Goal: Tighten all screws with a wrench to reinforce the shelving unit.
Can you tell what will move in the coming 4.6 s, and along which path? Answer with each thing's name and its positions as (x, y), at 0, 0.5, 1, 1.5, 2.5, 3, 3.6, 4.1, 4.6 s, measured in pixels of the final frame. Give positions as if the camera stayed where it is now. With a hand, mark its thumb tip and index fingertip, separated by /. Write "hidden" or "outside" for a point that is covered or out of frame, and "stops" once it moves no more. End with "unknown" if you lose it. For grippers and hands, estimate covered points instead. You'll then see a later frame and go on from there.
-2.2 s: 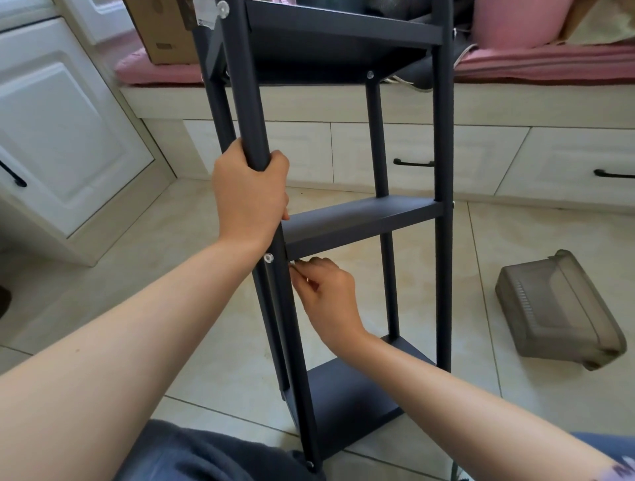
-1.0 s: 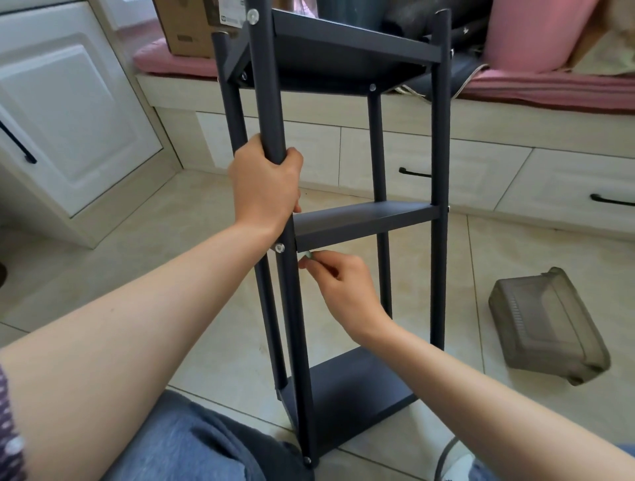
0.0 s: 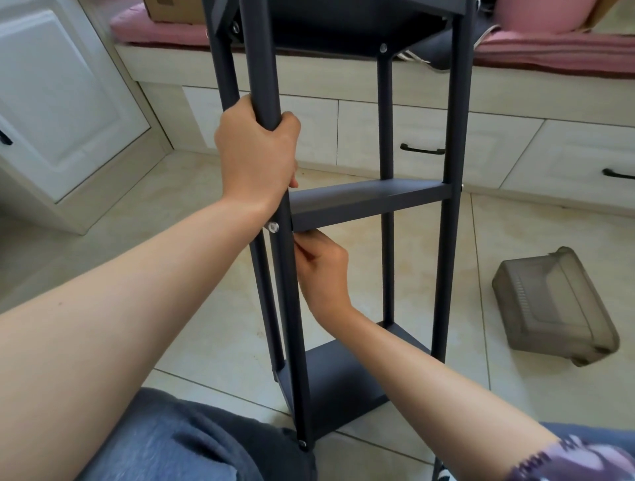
black three-tier shelving unit: (347, 203) (342, 203) (343, 202) (347, 201) (347, 202) (358, 210) (368, 210) (374, 204) (382, 198)
small silver wrench: (300, 239) (300, 237) (305, 242) (303, 238) (300, 236) (333, 258) (410, 261) (446, 232) (481, 203)
left hand: (283, 116)/(280, 126) (277, 119)/(276, 128) (278, 115)/(277, 124) (285, 114)/(281, 125) (285, 115)/(281, 128) (324, 105)/(318, 121) (374, 74)/(373, 110) (294, 123)/(277, 130) (318, 98)/(303, 123)
right hand: (288, 239)/(289, 257) (301, 242)/(296, 252) (309, 249)/(298, 255) (297, 241)/(303, 264) (296, 240)/(291, 254) (335, 275)/(313, 279) (407, 274)/(379, 278) (450, 256)/(444, 263) (479, 228)/(477, 235)

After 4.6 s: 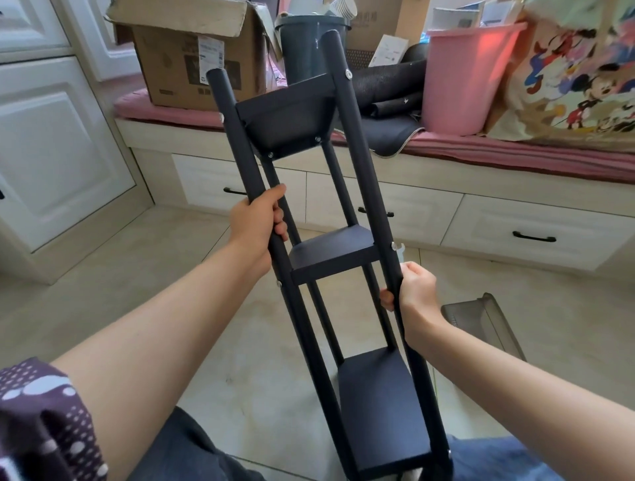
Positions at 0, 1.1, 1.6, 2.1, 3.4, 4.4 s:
black three-tier shelving unit: (330, 254) (290, 253) stops
small silver wrench: (401, 258) (375, 240) (322, 314) (293, 291) (282, 283) (293, 285)
left hand: (285, 186)/(275, 202) (265, 175)/(256, 194) (264, 180)/(258, 197) (261, 184)/(255, 197) stops
right hand: (402, 276)/(399, 281) (381, 247)/(370, 261) (331, 323)/(328, 338) (305, 295)/(292, 309) (276, 288)/(282, 307) (298, 289)/(290, 293)

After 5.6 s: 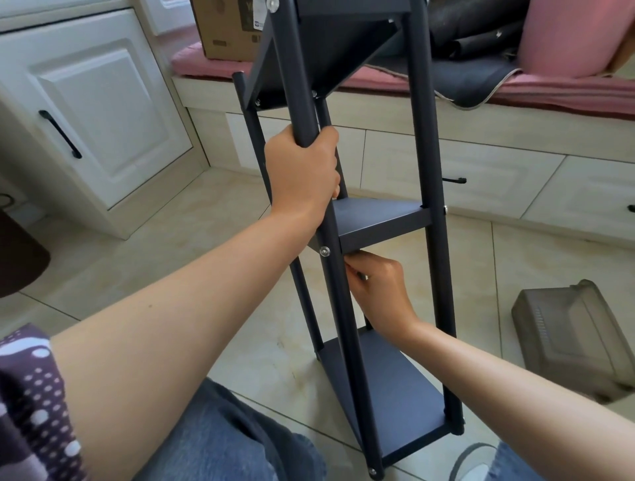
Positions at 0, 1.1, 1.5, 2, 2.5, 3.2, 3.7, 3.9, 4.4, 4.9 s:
black three-tier shelving unit: (359, 222) (361, 222) (361, 221) (359, 223) (359, 222) (374, 244) (378, 268) (379, 271) (345, 225) (377, 209)
small silver wrench: hidden (358, 258) (352, 259) (347, 255) (346, 258) (437, 179) (381, 78) (384, 76) hidden hidden
left hand: (329, 142)/(320, 151) (327, 136)/(325, 148) (327, 139)/(322, 149) (328, 140)/(321, 150) (328, 141)/(319, 151) (358, 164)/(355, 183) (403, 211)/(392, 229) (404, 238)/(391, 260) (405, 230)/(402, 246) (464, 227)/(447, 244)
right hand: (339, 259)/(347, 278) (357, 261)/(363, 282) (352, 262)/(367, 284) (342, 258)/(353, 281) (338, 262)/(350, 286) (452, 188)/(439, 223) (387, 107)/(349, 106) (382, 104)/(333, 104) (407, 100)/(371, 102) (473, 130)/(451, 123)

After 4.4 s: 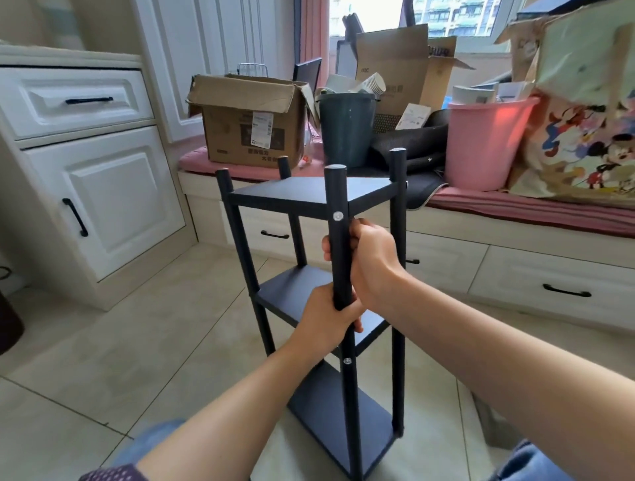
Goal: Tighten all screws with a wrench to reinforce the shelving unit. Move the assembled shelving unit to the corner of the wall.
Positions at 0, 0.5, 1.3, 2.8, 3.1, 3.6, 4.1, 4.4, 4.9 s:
black three-tier shelving unit: (317, 303) (342, 290) (357, 293) (364, 298) (364, 299) (364, 299) (359, 297) (359, 297) (358, 270)
small silver wrench: hidden hidden (475, 313) (447, 373) (461, 383) (448, 388) stops
left hand: (359, 307)/(356, 318) (402, 304)/(391, 317) (430, 297)/(423, 309) (438, 298)/(428, 314) (438, 299)/(430, 315) (438, 309)/(431, 304) (335, 232)/(336, 234) (259, 177)/(256, 181) (317, 177)/(320, 194)
right hand: (353, 229)/(332, 231) (397, 243)/(383, 239) (490, 319)/(483, 325) (461, 376)/(452, 381) (476, 384)/(472, 385) (493, 370)/(486, 377) (462, 259)/(448, 274) (454, 204)/(437, 236) (438, 197)/(439, 204)

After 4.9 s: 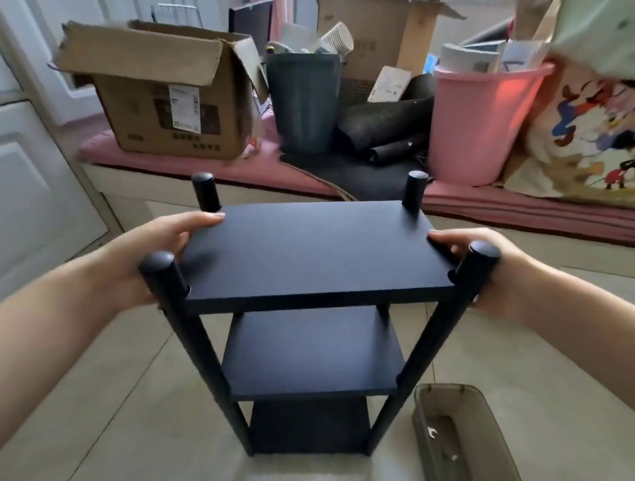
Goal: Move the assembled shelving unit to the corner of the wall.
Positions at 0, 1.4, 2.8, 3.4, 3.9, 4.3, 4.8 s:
black three-tier shelving unit: (313, 337) hidden outside outside outside outside outside

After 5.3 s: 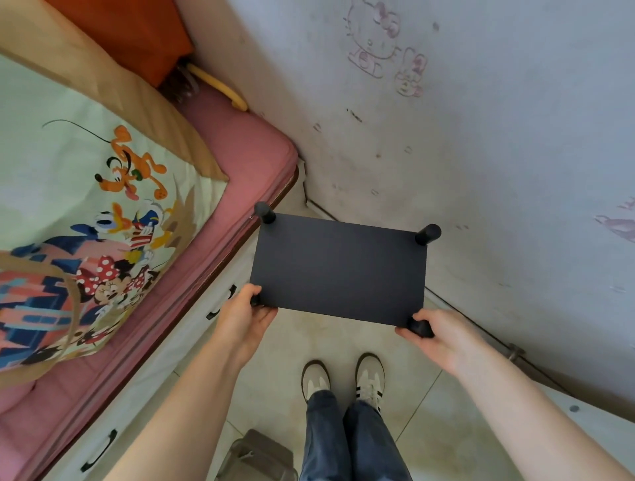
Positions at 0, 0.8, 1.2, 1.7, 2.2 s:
black three-tier shelving unit: (340, 270) (354, 218) (349, 219) (346, 225) (339, 221)
left hand: (261, 291)/(267, 288) (280, 182)/(276, 189) (291, 206)/(270, 190) (269, 186)/(267, 186) (246, 171)/(255, 175)
right hand: (408, 319)/(407, 311) (391, 278)/(388, 274) (393, 279)/(417, 253) (415, 311)/(388, 255) (404, 304)/(379, 255)

